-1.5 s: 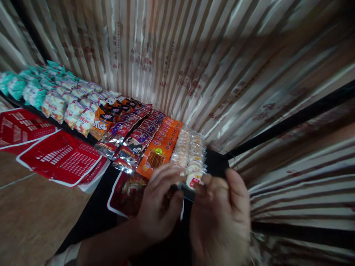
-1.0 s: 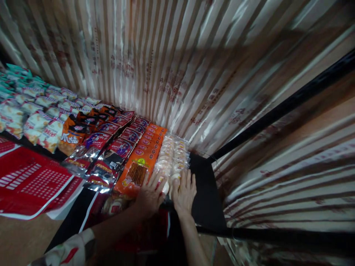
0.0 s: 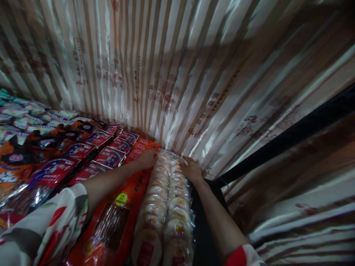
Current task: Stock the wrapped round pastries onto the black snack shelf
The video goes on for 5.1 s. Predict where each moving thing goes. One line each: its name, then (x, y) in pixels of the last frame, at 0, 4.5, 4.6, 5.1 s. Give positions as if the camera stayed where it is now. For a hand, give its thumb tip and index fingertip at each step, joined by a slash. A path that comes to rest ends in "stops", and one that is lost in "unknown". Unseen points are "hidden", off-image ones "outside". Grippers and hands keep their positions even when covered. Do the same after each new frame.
left hand: (156, 155)/(157, 158) outside outside outside
right hand: (181, 161)/(180, 157) outside/(90, 265) outside outside

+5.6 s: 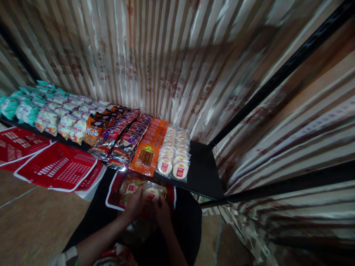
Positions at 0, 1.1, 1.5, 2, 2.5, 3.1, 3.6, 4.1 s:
wrapped round pastry with red label: (151, 195) (181, 178) (180, 175) (180, 172) (181, 168) stops
left hand: (145, 193)/(146, 193) (175, 175)/(175, 176) (170, 173)/(172, 170) (169, 174)/(172, 172) (169, 173)/(172, 171) (169, 173)/(172, 171) (169, 174)/(172, 172) (165, 190)/(166, 192)
right hand: (154, 198)/(153, 197) (177, 181)/(192, 174) (176, 178)/(189, 171) (177, 175)/(188, 168) (177, 171)/(187, 164) (178, 168)/(187, 162) (177, 168)/(188, 162) (170, 182)/(171, 176)

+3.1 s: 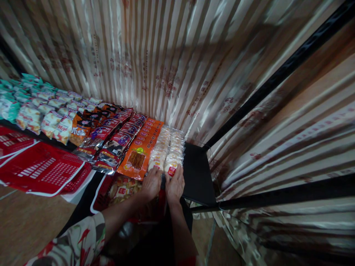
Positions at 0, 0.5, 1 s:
left hand: (159, 177)/(163, 174) (159, 178)/(163, 176) (154, 195)/(155, 197)
right hand: (169, 172)/(179, 165) (168, 172)/(180, 165) (159, 188)/(161, 180)

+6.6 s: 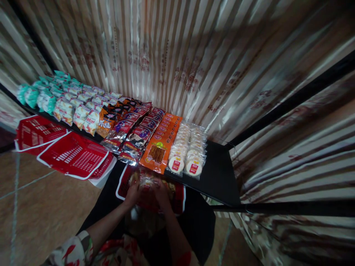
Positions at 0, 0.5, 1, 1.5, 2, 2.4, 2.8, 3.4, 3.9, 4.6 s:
wrapped round pastry with red label: (146, 184) (150, 189) (159, 193) (170, 183) (175, 173) (176, 169) (177, 167) (178, 165) stops
left hand: (142, 185)/(144, 181) (145, 190)/(145, 187) (152, 194)/(153, 191) (164, 184)/(163, 174) (172, 176)/(169, 163) (175, 175)/(171, 159) (175, 173)/(170, 158) (175, 171)/(173, 156) (176, 169)/(174, 155) (176, 175)/(180, 163)
right hand: (152, 184)/(152, 181) (156, 194)/(154, 192) (164, 198)/(163, 193) (176, 186)/(174, 182) (181, 176)/(180, 178) (183, 172)/(181, 176) (187, 171)/(191, 165) (191, 167)/(198, 158) stops

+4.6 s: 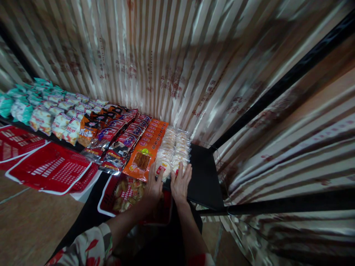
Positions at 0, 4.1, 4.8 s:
left hand: (159, 182)/(163, 169) (127, 187)/(128, 182) (129, 189)/(130, 192)
right hand: (174, 172)/(181, 163) (132, 181)/(133, 179) (137, 192)/(134, 192)

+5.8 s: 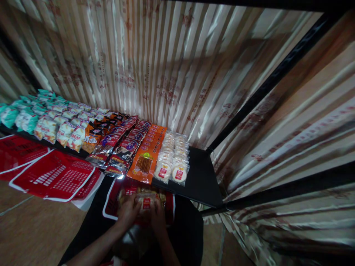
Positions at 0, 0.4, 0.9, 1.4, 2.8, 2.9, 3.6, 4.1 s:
wrapped round pastry with red label: (146, 202) (153, 202) (168, 193) (179, 182) (180, 175) stops
left hand: (138, 202)/(138, 195) (146, 201)/(147, 195) (162, 191)/(163, 185) (172, 183)/(173, 172) (178, 180)/(179, 168) stops
right hand: (153, 201)/(150, 202) (160, 202)/(158, 200) (175, 196)/(173, 193) (186, 186)/(184, 183) (188, 180)/(187, 177) (194, 174)/(192, 170) (196, 150)/(189, 147) (194, 144)/(184, 142)

